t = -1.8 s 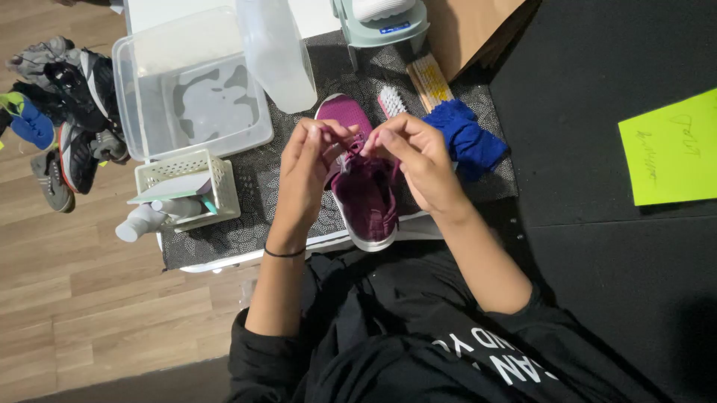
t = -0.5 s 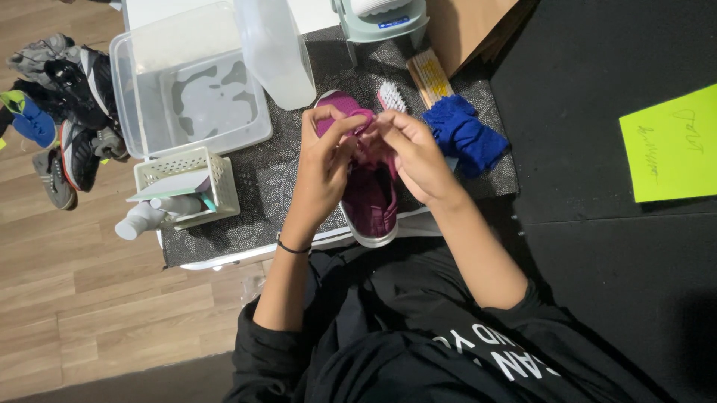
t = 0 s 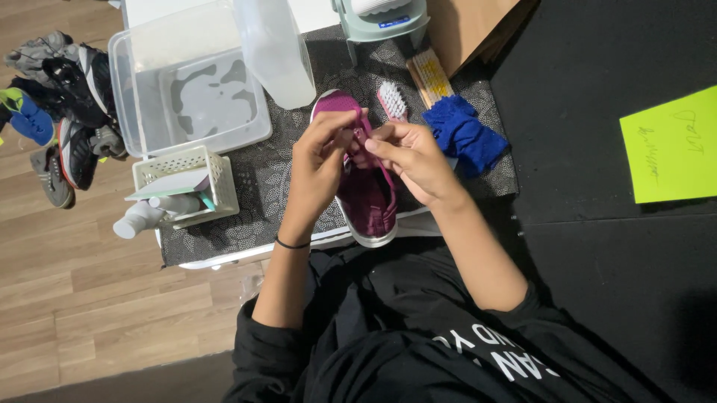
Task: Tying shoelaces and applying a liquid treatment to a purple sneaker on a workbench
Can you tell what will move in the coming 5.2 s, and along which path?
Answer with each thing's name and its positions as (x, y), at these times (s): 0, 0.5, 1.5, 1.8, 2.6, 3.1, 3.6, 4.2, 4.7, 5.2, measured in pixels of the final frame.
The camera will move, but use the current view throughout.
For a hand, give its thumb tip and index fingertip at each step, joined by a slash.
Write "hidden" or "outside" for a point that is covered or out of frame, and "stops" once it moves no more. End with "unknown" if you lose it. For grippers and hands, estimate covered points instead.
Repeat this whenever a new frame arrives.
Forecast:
left hand: (348, 131)/(357, 108) (353, 137)/(365, 114) (346, 142)/(334, 121) (355, 142)/(371, 125) (317, 164)/(320, 171) (316, 147)/(319, 161) (320, 146)/(322, 167) (339, 158)/(346, 170) (373, 191)/(339, 191) (362, 194)/(348, 193)
right hand: (367, 144)/(369, 142) (369, 146)/(368, 131) (363, 144)/(358, 144) (365, 142)/(356, 147) (422, 133)/(420, 133) (422, 122)/(408, 129) (422, 124)/(414, 138) (439, 124)/(421, 133) (396, 175)/(415, 167) (385, 181)/(392, 163)

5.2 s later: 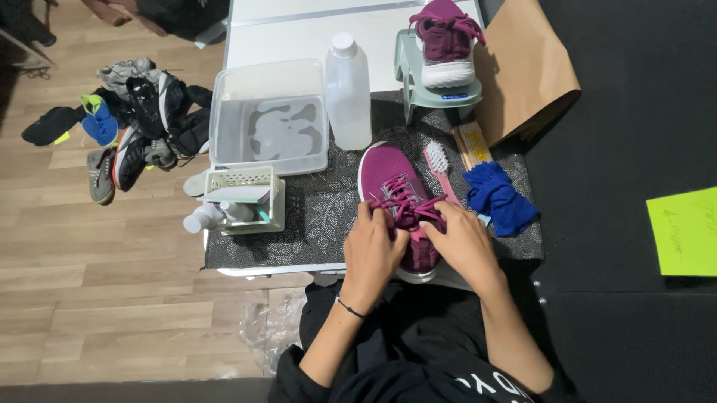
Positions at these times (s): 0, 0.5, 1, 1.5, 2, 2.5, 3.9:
purple sneaker: (400, 206) (397, 207) (403, 209) (412, 210) (433, 178) (437, 163) (452, 148)
pink scrub brush: (440, 169) (440, 169) (446, 169) (459, 172) (475, 170) (491, 177) (505, 188)
left hand: (400, 231)/(387, 229) (394, 238)/(374, 214) (386, 247)/(384, 218) (379, 236)/(390, 214) (396, 192)/(407, 171) (402, 171)/(404, 160) (456, 199)/(448, 180)
right hand: (421, 224)/(428, 210) (424, 226)/(419, 214) (449, 192)/(451, 183) (453, 205)/(462, 180) (475, 204)/(476, 174) (481, 202)/(485, 183) (496, 208)/(493, 200)

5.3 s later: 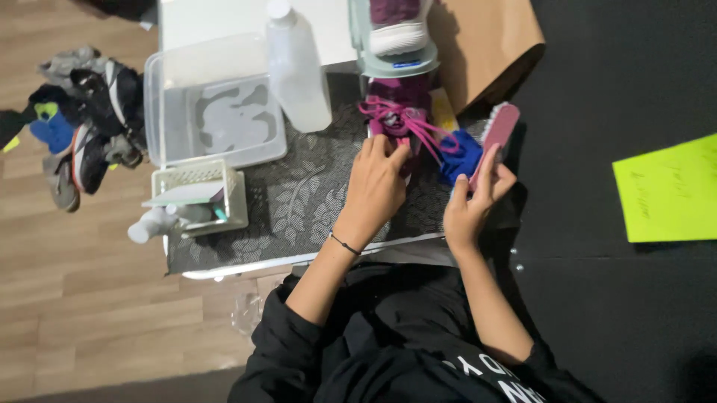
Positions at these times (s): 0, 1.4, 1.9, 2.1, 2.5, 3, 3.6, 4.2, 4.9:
purple sneaker: (397, 119) (357, 171) (357, 171) (360, 170) stops
pink scrub brush: (493, 143) (430, 164) stops
small white spray bottle with red label: (193, 213) (196, 212) (371, 231) (403, 231) (418, 233) (393, 215) (394, 227) (388, 212) (376, 211)
left hand: (399, 179)/(405, 154) (178, 207)/(84, 202) (359, 234)/(318, 177) (346, 190)/(352, 175) (343, 187)/(345, 169) (349, 178)/(342, 176) (349, 179)/(339, 182) stops
right hand: (462, 176)/(494, 145) (444, 183)/(442, 165) (362, 253)/(371, 189) (395, 246)/(377, 181) (433, 229)/(381, 170) (375, 224)/(373, 181) (382, 210)/(364, 183) (380, 204)/(367, 181) (367, 209)/(348, 189)

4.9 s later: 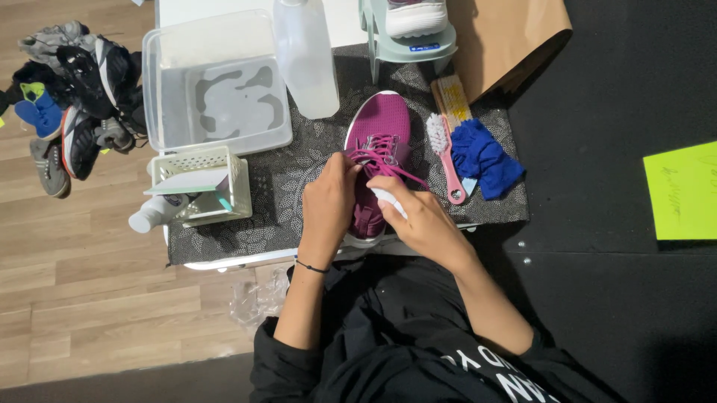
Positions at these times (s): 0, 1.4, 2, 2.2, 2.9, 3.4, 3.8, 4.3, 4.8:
purple sneaker: (375, 162) (372, 166) (372, 166) (372, 166) (377, 163) (414, 121) (417, 97) (410, 82) (406, 72)
small white spray bottle with red label: (390, 203) (207, 238) (178, 209) (187, 205) (190, 200) stops
left hand: (360, 168)/(350, 172) (202, 234)/(182, 238) (179, 211)/(160, 216) (188, 202)/(170, 207) (287, 201)/(267, 178) (338, 200)/(314, 175) (341, 203)/(324, 179) (340, 202)/(329, 183) (349, 199)/(337, 178)
right hand: (380, 201)/(361, 180) (387, 229)/(410, 176) (389, 225)/(387, 191) (386, 225)/(384, 190) (359, 237)/(378, 217) (410, 187)/(431, 159) (412, 149)/(428, 117) (403, 120)/(425, 85) (397, 118)/(423, 79)

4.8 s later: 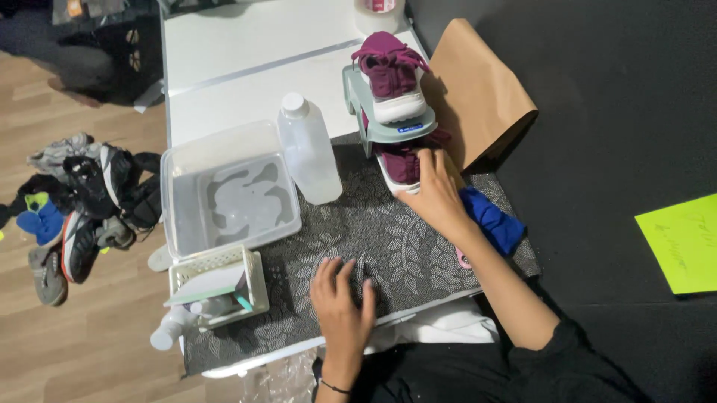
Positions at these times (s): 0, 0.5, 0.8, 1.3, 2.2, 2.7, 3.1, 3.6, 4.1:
purple sneaker: (391, 76) (391, 76) (391, 76) (391, 76) (381, 73) (434, 84) (439, 235) (360, 242) (362, 245)
left hand: (366, 282)/(352, 263) (386, 144)/(375, 123) (377, 143)/(382, 127) (381, 148)/(384, 137) (401, 153)/(382, 146) (396, 161)/(382, 136) (327, 220)/(313, 193) (371, 264)/(364, 250) (378, 271)/(353, 245)
right hand: (397, 196)/(416, 161) (400, 191)/(421, 151) (392, 187)/(419, 150) (393, 165)/(402, 162) (379, 115)/(397, 79) (462, 152)/(512, 108) (515, 289)/(527, 242) (403, 298)/(412, 284) (401, 270)/(399, 266)

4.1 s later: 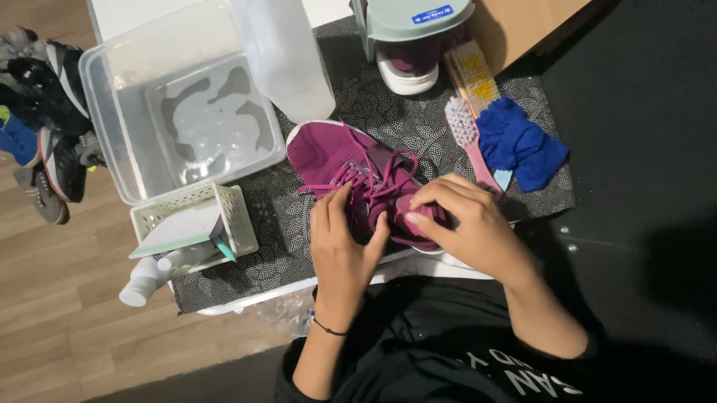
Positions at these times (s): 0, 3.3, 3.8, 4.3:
right hand: (410, 216)/(409, 211) (384, 197)/(411, 204) (383, 197)/(410, 202) (389, 196)/(402, 202)

